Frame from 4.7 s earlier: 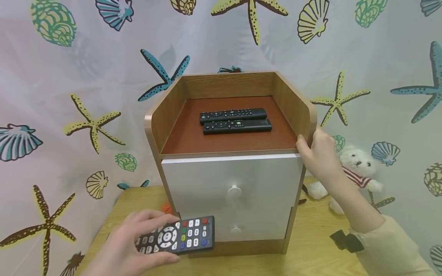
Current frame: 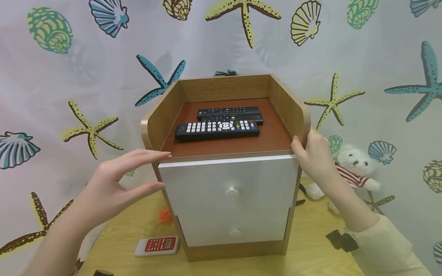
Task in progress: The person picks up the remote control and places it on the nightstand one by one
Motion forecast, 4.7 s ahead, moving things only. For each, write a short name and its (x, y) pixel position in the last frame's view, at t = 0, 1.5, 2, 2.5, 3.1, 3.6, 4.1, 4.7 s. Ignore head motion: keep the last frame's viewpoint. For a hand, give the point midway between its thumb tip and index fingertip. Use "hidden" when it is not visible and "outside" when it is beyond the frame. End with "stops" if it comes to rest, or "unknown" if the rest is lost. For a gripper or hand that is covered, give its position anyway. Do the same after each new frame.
left hand: (160, 169) (152, 222) (157, 233) (161, 234) (161, 235) stops

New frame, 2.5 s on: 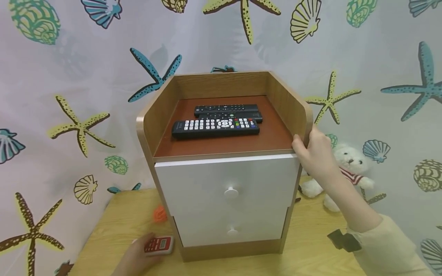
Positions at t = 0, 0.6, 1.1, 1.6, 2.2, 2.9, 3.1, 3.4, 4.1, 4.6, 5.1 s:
red and white remote: (153, 245) (154, 248) (157, 250) (156, 251) (154, 250) (134, 259) (130, 261) (127, 262) (137, 257) (162, 241) (186, 234)
left hand: (156, 234) (156, 235) (160, 237) (159, 237) (157, 237) (141, 243) (138, 245) (136, 245) (147, 237) (172, 226) (194, 221)

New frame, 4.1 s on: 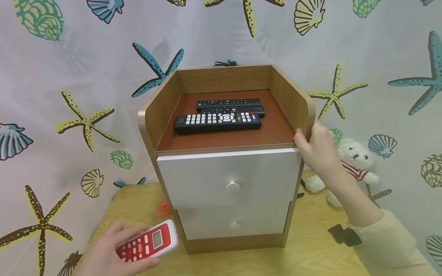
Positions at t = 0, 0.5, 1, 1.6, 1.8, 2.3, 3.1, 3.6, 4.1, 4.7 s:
red and white remote: (140, 246) (162, 229) (183, 220) (204, 189) (206, 169) (215, 140) (217, 132) (218, 128) stops
left hand: (151, 229) (175, 218) (196, 213) (213, 187) (214, 167) (218, 141) (220, 131) (221, 128) (220, 127) (216, 119)

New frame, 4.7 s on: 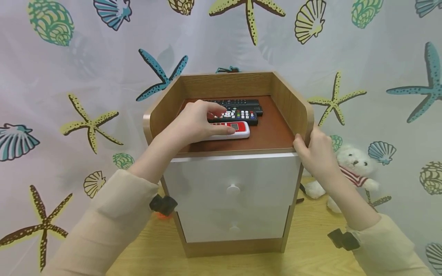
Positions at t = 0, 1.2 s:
left hand: (218, 123) (162, 133)

